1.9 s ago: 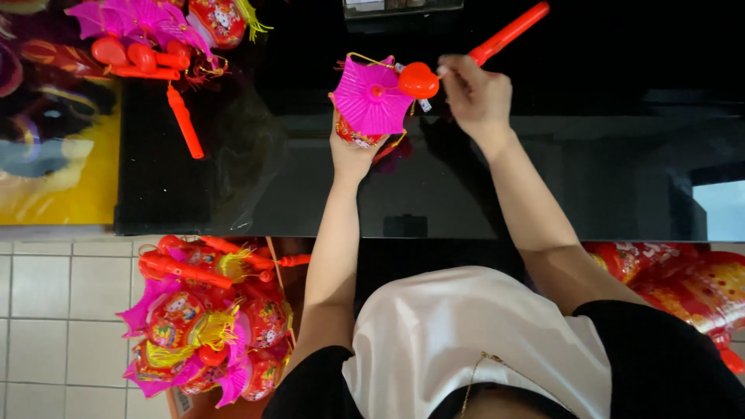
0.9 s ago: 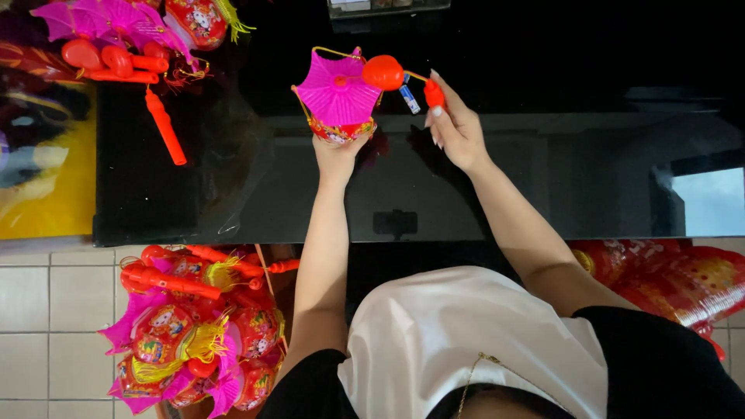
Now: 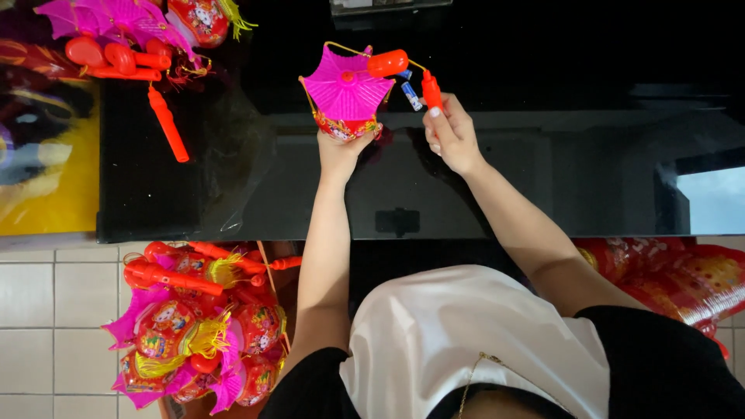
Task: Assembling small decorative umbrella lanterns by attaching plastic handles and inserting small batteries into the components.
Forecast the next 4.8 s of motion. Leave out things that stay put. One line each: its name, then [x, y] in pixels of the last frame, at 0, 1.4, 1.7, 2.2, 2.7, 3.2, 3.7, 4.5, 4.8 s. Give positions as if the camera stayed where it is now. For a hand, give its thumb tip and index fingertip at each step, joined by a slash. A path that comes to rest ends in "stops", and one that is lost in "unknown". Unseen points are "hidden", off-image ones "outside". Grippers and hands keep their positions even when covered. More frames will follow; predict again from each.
red lantern with pink umbrella roof and yellow tassel: [346, 97] [407, 136] [422, 149] [392, 122] [325, 140] [298, 154] stops
red plastic handle tube: [432, 93] [457, 106] [473, 128] [470, 101] [426, 118] [424, 106] [412, 109] stops
left hand: [382, 135]/[360, 115] [418, 177]/[393, 119] [432, 154]/[415, 165] [411, 166]/[369, 114] [337, 134]/[298, 116] [413, 104]/[417, 77] [381, 100]/[378, 89] stops
right hand: [437, 108]/[423, 104] [446, 142]/[438, 119] [459, 176]/[475, 144] [468, 115]/[462, 103] [425, 110]/[414, 111] [428, 115]/[418, 110] [420, 119]/[419, 99] [427, 124]/[436, 109] [430, 122]/[430, 110]

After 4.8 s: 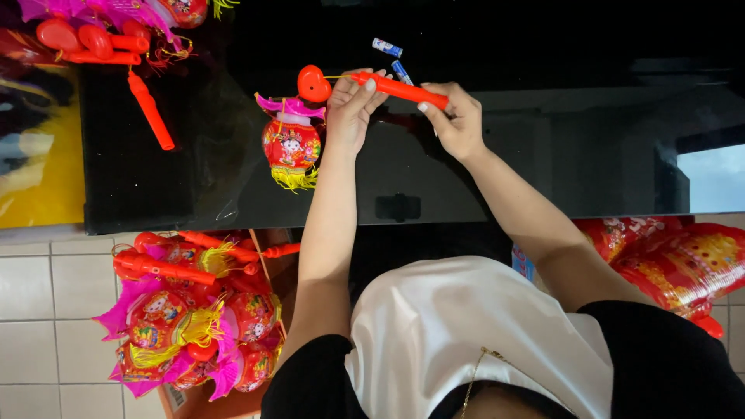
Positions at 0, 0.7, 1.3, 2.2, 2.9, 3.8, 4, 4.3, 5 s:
red plastic handle tube: [409, 92] [410, 99] [408, 92] [362, 86] [369, 91] [370, 91] [369, 88] [371, 89] [386, 101]
small blue and white battery: [388, 48] [388, 48] [388, 48] [380, 44] [383, 31] hidden hidden hidden hidden
small blue and white battery: [402, 72] [402, 72] [402, 72] [402, 72] [402, 72] [402, 72] [402, 72] [414, 61] [406, 58]
left hand: [371, 85]/[369, 73] [372, 86]/[369, 74] [349, 70]/[352, 75] [357, 62]/[351, 80] [373, 72]/[359, 89] [377, 77]/[358, 90] [371, 71]/[359, 89] [375, 71]/[364, 87] [400, 91]/[374, 97]
right hand: [423, 104]/[423, 92] [418, 109]/[416, 88] [417, 98]/[413, 93] [383, 47]/[378, 26] [382, 26]/[377, 7] [383, 56]/[375, 40] [401, 72]/[396, 25] [411, 70]/[400, 50] [413, 58]/[391, 59]

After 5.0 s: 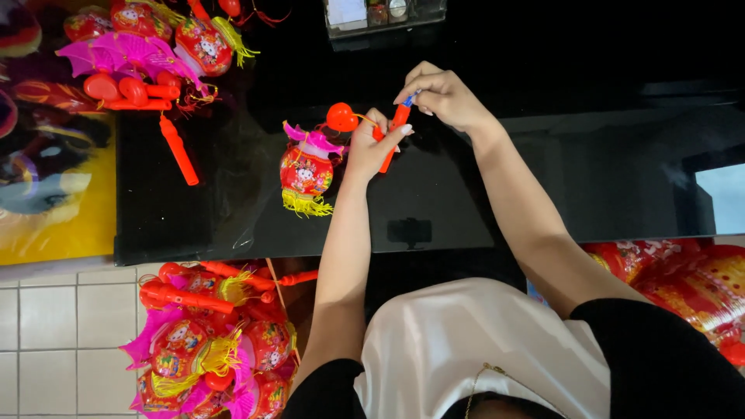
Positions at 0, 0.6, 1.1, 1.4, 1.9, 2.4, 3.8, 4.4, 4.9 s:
red lantern with pink umbrella roof and yellow tassel: [306, 172] [306, 172] [306, 172] [300, 177] [300, 173] [299, 174] [298, 157] stops
red plastic handle tube: [393, 137] [387, 133] [370, 111] [377, 110] [381, 105] [380, 106] [390, 112] [390, 113] [383, 106]
small blue and white battery: [410, 100] [391, 98] [348, 89] [349, 103] hidden hidden hidden hidden hidden
left hand: [406, 128]/[382, 134] [398, 121]/[374, 131] [360, 100]/[361, 115] [311, 89]/[334, 106] [342, 91]/[346, 77] [343, 93]/[346, 87] [364, 99]/[355, 82] [367, 96]/[358, 79] [363, 98]/[359, 75]
right hand: [417, 98]/[397, 100] [395, 92]/[386, 92] [389, 132]/[382, 106] [404, 116]/[389, 103] [389, 121]/[385, 100] [392, 121]/[388, 101] [387, 123]/[396, 113] [387, 120]/[394, 113] [392, 112]/[391, 120]

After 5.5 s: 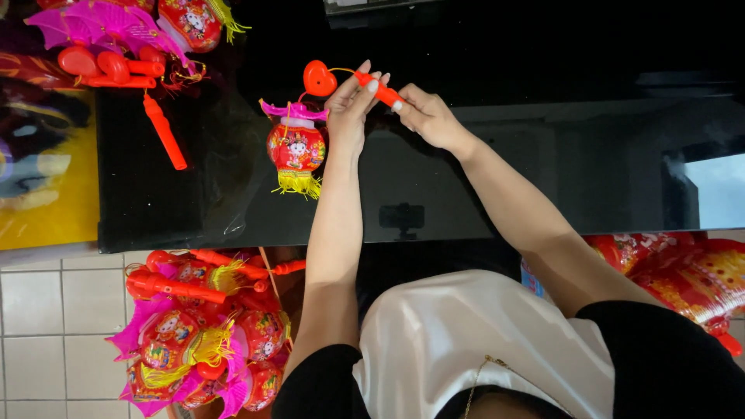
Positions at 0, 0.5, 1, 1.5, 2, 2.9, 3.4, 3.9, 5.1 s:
red lantern with pink umbrella roof and yellow tassel: [296, 147] [296, 147] [296, 147] [296, 147] [296, 147] [303, 135] [300, 134] [325, 120] [423, 221]
red plastic handle tube: [390, 98] [396, 98] [399, 101] [396, 107] [400, 105] [411, 106] [404, 119] [415, 104] [450, 206]
left hand: [374, 84]/[371, 67] [376, 86]/[370, 68] [375, 86]/[374, 67] [382, 86]/[378, 64] [382, 90]/[378, 77] [384, 91]/[387, 64] [386, 93]/[381, 67] [407, 138]/[388, 104] [405, 215]/[408, 207]
right hand: [394, 103]/[397, 110] [387, 112]/[398, 100] [399, 96]/[395, 89] [396, 99]/[390, 96] [400, 94]/[394, 107] [413, 88]/[402, 114] [393, 111]/[385, 114] [414, 87]/[403, 104] [449, 181]/[422, 184]

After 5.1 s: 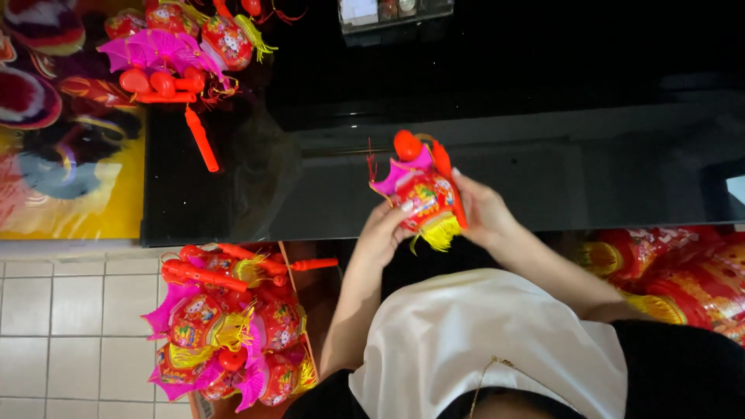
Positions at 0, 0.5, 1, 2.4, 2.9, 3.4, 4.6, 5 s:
red lantern with pink umbrella roof and yellow tassel: [423, 198] [421, 189] [423, 175] [398, 156] [343, 117] [343, 106] [332, 95] [331, 95]
red plastic handle tube: [453, 193] [452, 190] [456, 178] [459, 154] [438, 119] [426, 119] [418, 111] [419, 111]
left hand: [411, 203]/[414, 198] [423, 203]/[418, 179] [424, 187]/[422, 176] [390, 161]/[392, 157] [412, 131]/[400, 119] [402, 103]/[409, 89] [386, 100]/[390, 87] [383, 100]/[386, 90]
right hand: [450, 168]/[427, 174] [453, 169]/[438, 164] [459, 155]/[444, 151] [456, 130]/[442, 133] [433, 101]/[421, 100] [428, 108]/[425, 128] [432, 118]/[433, 124] [433, 119]/[435, 115]

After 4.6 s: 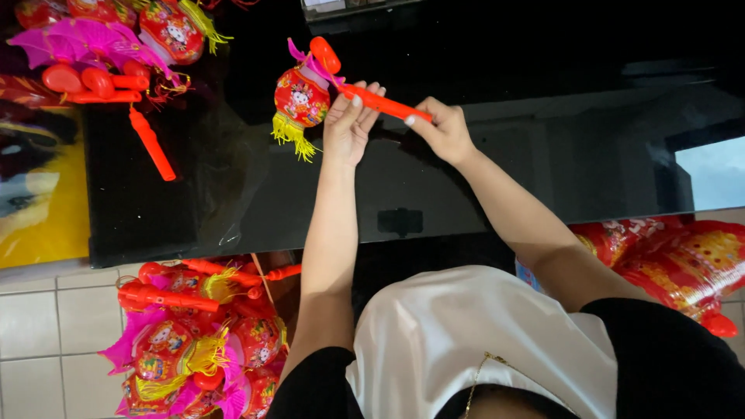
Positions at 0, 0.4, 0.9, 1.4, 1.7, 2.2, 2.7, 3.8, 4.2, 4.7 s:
red lantern with pink umbrella roof and yellow tassel: [303, 97] [301, 98] [298, 96] [281, 75] [273, 71] [271, 67] [271, 67] [259, 56] stops
red plastic handle tube: [396, 109] [397, 109] [388, 115] [363, 144] [350, 133] [346, 102] [343, 107] [376, 90] [419, 78] [387, 96]
small blue and white battery: hidden hidden hidden [357, 109] [354, 108] hidden hidden hidden [385, 79] [385, 79]
left hand: [361, 98]/[365, 83] [358, 98]/[361, 87] [352, 92]/[353, 82] [344, 78]/[356, 73] [340, 78]/[351, 77] [338, 81]/[355, 79] [345, 80]/[357, 80] [352, 76]/[357, 64] stops
right hand: [411, 117]/[412, 123] [412, 118]/[414, 114] [398, 129]/[399, 114] [367, 155]/[358, 154] [345, 138]/[343, 121] [341, 107]/[339, 92] [344, 114]/[344, 100] [380, 97]/[377, 64] [407, 74]/[406, 54] [393, 106]/[392, 99]

